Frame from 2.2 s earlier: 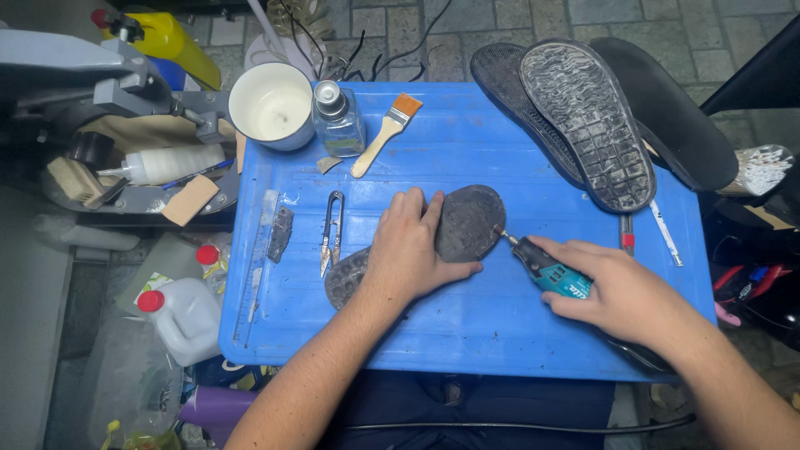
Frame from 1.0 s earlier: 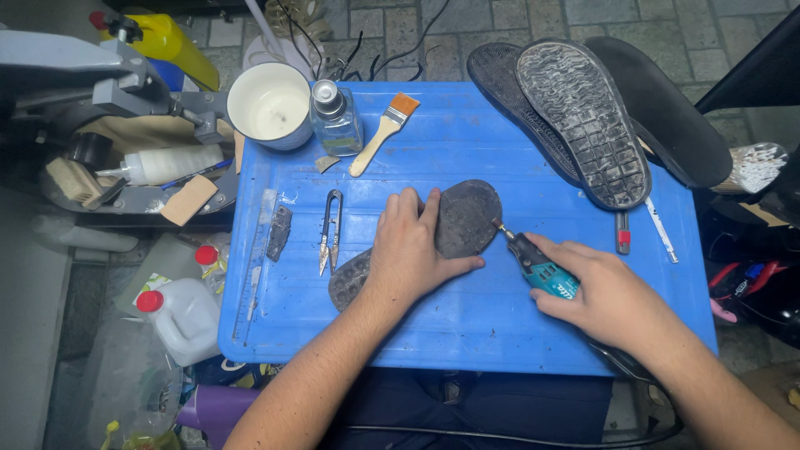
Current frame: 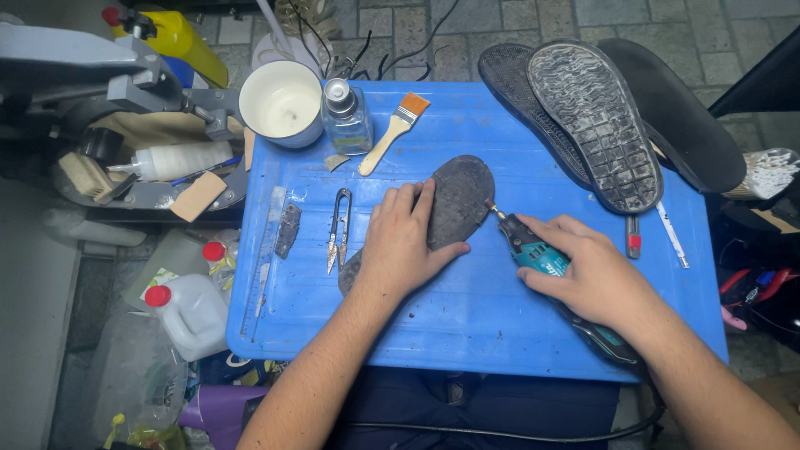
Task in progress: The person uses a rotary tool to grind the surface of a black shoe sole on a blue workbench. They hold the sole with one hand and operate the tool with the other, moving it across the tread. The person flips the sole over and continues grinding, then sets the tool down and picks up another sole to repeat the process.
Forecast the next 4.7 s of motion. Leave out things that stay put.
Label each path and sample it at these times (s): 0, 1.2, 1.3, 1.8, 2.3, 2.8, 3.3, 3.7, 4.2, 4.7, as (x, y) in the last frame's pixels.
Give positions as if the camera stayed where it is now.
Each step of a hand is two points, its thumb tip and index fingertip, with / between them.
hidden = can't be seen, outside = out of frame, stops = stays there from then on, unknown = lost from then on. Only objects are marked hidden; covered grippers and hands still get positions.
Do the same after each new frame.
teal rotary tool: (560, 283) (552, 290) (552, 290) (549, 294) (550, 294) (557, 292) (549, 294) (546, 297) (539, 307) (541, 303)
black thread snips: (340, 230) (340, 230) (340, 230) (340, 230) (340, 230) (333, 220) (323, 213) stops
right hand: (519, 276)/(514, 214) (509, 287)/(503, 226) (509, 286)/(505, 225) (505, 290)/(504, 226) (507, 288)/(509, 224) (513, 285)/(514, 223) (510, 288)/(509, 226) (505, 291)/(503, 227) (500, 298)/(499, 238) (502, 297)/(506, 235)

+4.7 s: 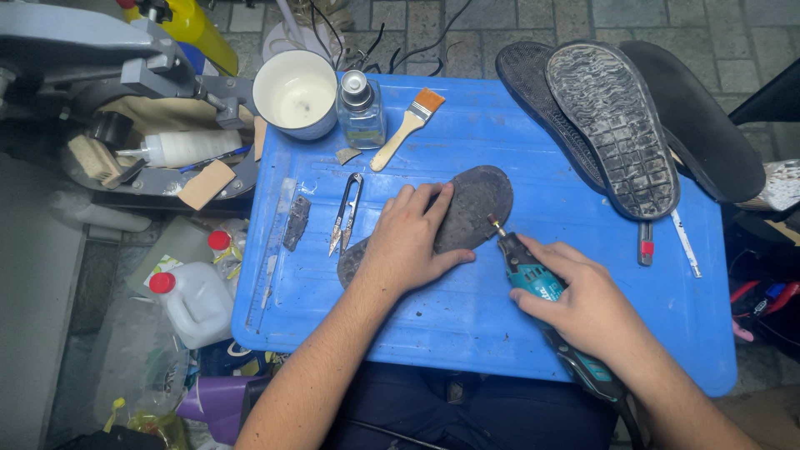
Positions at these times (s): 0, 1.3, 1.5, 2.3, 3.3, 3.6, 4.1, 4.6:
teal rotary tool: (552, 307) (586, 289) (587, 288) (585, 289) (589, 285) (605, 291) (595, 290) (598, 291)
black thread snips: (346, 212) (346, 212) (346, 212) (346, 212) (346, 212) (348, 187) stops
left hand: (472, 263)/(447, 184) (473, 278)/(452, 187) (475, 277)/(451, 191) (478, 275)/(452, 189) (475, 277)/(457, 189) (454, 285)/(458, 199) stops
right hand: (514, 299)/(519, 238) (546, 285)/(540, 223) (542, 281)/(541, 221) (541, 284)/(540, 223) (547, 284)/(540, 221) (566, 296)/(543, 229) (550, 296)/(529, 228) (552, 296)/(533, 228)

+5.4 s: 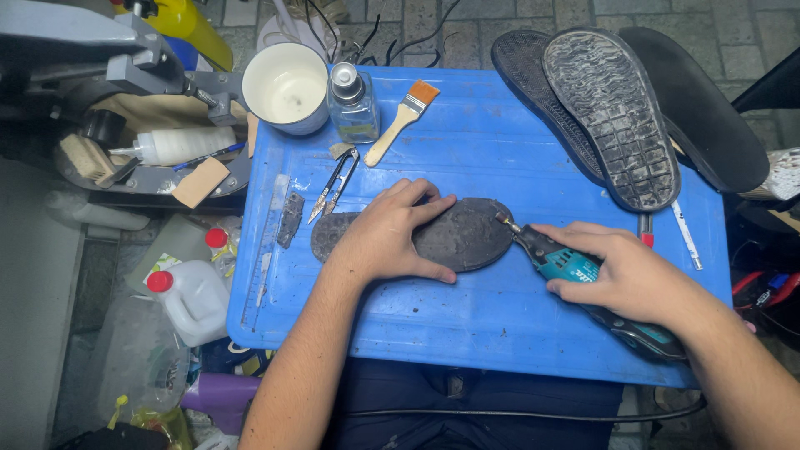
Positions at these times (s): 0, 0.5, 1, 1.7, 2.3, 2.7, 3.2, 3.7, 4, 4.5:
black dimpled shoe sole: (418, 235) (416, 236) (424, 223) (495, 169) (495, 169) (476, 133) (473, 149) stops
teal rotary tool: (592, 286) (590, 283) (599, 276) (645, 280) (638, 288) (598, 314) (586, 307) (577, 317) stops
black thread snips: (336, 185) (336, 185) (374, 139) (372, 150) stops
wooden paintbrush with orange bristles: (404, 120) (404, 120) (424, 118) stops
left hand: (451, 286)/(454, 198) (450, 286)/(452, 199) (421, 287)/(467, 207) (471, 224)/(537, 204) (525, 223)/(448, 130) (489, 159)/(487, 107) (495, 187)/(486, 160) (492, 185)/(483, 158) stops
right hand: (546, 292)/(524, 223) (549, 287)/(530, 224) (569, 291)/(544, 223) (634, 279)/(628, 219) (617, 286)/(616, 223) (571, 311)/(568, 247) (550, 303)/(541, 239) (548, 315)/(533, 254) (547, 311)/(535, 248) (545, 311)/(540, 248)

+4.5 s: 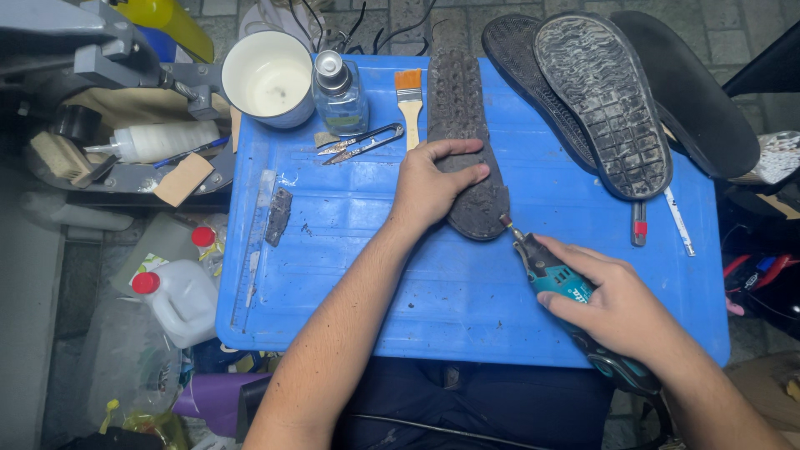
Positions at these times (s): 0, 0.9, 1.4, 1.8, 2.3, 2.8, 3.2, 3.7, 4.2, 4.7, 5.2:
black dimpled shoe sole: (462, 134) (465, 133) (473, 155) stops
teal rotary tool: (575, 305) (562, 313) (579, 298) (570, 307) (574, 305) (570, 299) (567, 290) (559, 291) (561, 297) (562, 299) (554, 303)
left hand: (485, 172)/(478, 147) (487, 171)/(478, 145) (487, 183)/(486, 160) (482, 188)/(485, 160) stops
right hand: (543, 302)/(537, 239) (532, 309)/(521, 246) (548, 299)/(534, 235) (543, 311)/(522, 245) (543, 305)/(530, 242) (537, 299)/(526, 235) (533, 289)/(520, 225) (524, 292)/(511, 226) (525, 298)/(515, 232) (529, 302)/(516, 234) (514, 305)/(503, 234)

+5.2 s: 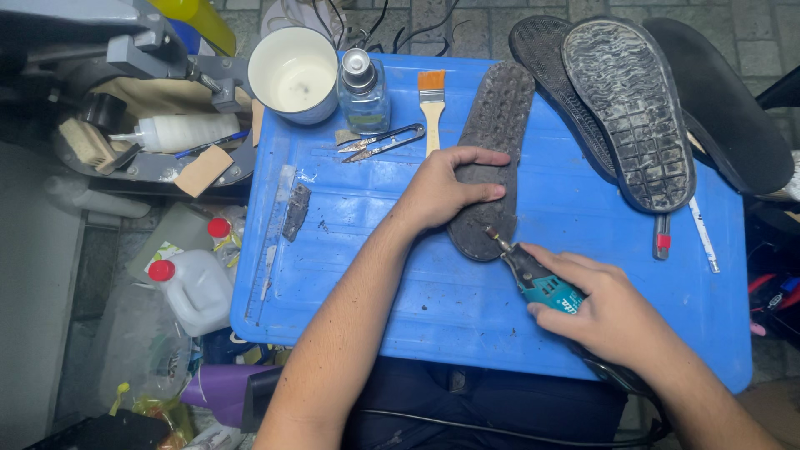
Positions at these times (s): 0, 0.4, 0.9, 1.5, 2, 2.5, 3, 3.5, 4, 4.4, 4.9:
black dimpled shoe sole: (491, 161) (477, 175) (440, 234) (436, 235) (476, 246) (510, 216) (481, 150) (480, 168) stops
teal rotary tool: (569, 312) (587, 301) (571, 240) (574, 250) (622, 232) (626, 231) (595, 253) (574, 274) (574, 280) stops
wooden paintbrush with orange bristles: (432, 112) (432, 112) (432, 112) (432, 112) (449, 109) stops
left hand: (501, 196)/(506, 163) (476, 205)/(495, 132) (425, 246)/(403, 189) (448, 274)/(445, 180) (453, 270)/(518, 246) (513, 282)/(464, 173) (477, 164)/(489, 128) (483, 180)/(493, 144) stops
right hand: (528, 312)/(518, 240) (565, 289)/(549, 235) (580, 207)/(550, 169) (573, 222)/(560, 180) (649, 190)/(619, 164) (659, 194)/(640, 157) (585, 236)/(571, 182) (540, 266)/(529, 215) (536, 275)/(527, 221) stops

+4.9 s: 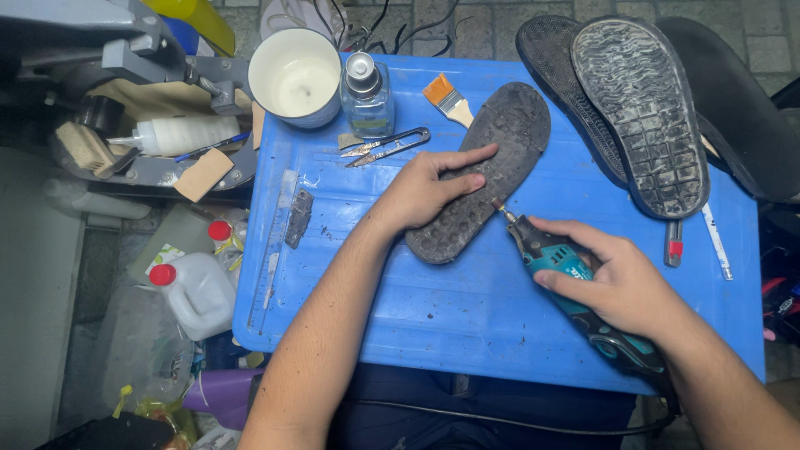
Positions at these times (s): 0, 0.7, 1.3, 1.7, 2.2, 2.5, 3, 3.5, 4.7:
teal rotary tool: (576, 286) (579, 290) (562, 306) (560, 305) (557, 311) (557, 309) (554, 314) (555, 311) (548, 316)
right hand: (541, 284)/(532, 227) (538, 282)/(529, 228) (529, 299)/(515, 243) (525, 302)/(514, 247) (523, 305)/(510, 252) (525, 305)/(511, 253) (520, 309)/(506, 255) (520, 308)/(510, 253) (517, 315)/(506, 258)

